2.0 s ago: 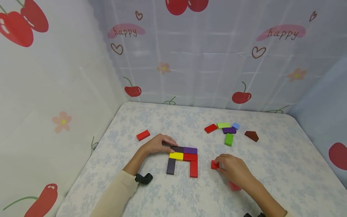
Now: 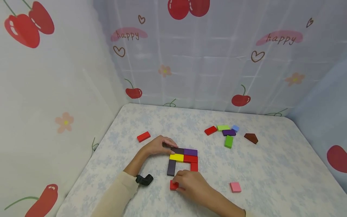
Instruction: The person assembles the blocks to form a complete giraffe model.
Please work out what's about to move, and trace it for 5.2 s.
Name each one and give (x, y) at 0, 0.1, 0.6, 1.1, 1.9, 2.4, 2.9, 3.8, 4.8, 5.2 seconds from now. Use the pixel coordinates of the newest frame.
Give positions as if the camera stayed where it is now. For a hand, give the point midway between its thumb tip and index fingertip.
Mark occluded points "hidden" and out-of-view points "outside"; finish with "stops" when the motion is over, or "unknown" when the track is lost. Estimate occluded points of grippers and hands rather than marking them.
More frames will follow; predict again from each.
small red square block: (174, 185) (173, 185) (172, 185) (170, 180) stops
pink square block: (235, 187) (235, 187) (235, 187) (235, 187) (235, 187) (235, 187) (235, 187) (236, 187) (210, 189) (205, 189)
right hand: (176, 188) (175, 188) (175, 189) (172, 183) (172, 182) (192, 173) (217, 171) (234, 189) (212, 194) (208, 193)

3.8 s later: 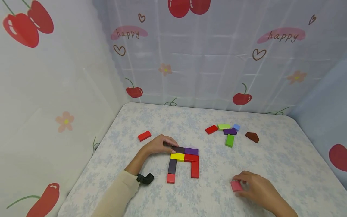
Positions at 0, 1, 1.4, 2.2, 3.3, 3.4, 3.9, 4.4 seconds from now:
pink square block: (236, 186) (211, 188) (206, 188) (199, 185) (195, 181) stops
right hand: (235, 188) (213, 193) (209, 192) (202, 190) (197, 185) stops

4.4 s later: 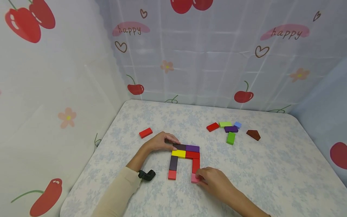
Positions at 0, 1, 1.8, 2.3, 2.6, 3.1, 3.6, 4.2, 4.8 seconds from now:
green rectangular block: (231, 138) (231, 138) (231, 138) (232, 138) (231, 138) (222, 140) (212, 145) (208, 147) (205, 147)
right hand: (197, 183) (211, 158) (233, 136) (233, 139) (232, 141) (223, 142) (214, 148) (210, 151) (207, 151)

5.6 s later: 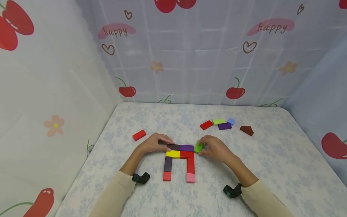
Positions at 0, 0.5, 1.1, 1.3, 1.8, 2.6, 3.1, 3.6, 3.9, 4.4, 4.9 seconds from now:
red rectangular block: (206, 125) (206, 125) (206, 125) (207, 125) (206, 126) (204, 133) (203, 134) stops
right hand: (201, 151) (201, 151) (210, 127) (209, 125) (207, 127) (207, 132) (206, 134) (205, 135) (204, 136) (205, 135) (224, 124)

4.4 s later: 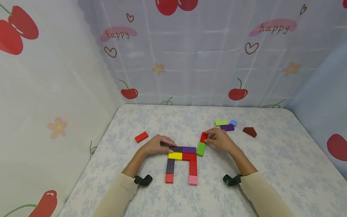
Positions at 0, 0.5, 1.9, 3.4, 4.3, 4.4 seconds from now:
purple rectangular block: (227, 128) (227, 127) (219, 134) (214, 130) (207, 128) (207, 128)
right hand: (207, 137) (226, 125) (219, 134) (217, 128) (210, 126) (209, 126)

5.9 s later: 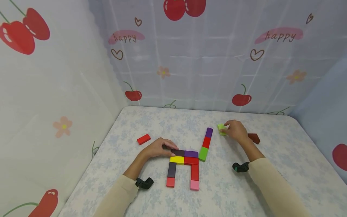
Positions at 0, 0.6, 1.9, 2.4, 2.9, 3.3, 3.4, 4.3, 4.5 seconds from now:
lime rectangular block: (222, 129) (222, 129) (212, 124) stops
right hand: (225, 128) (222, 130) (214, 123) (213, 124) (221, 119) (238, 120) (240, 121) (240, 129) (239, 130)

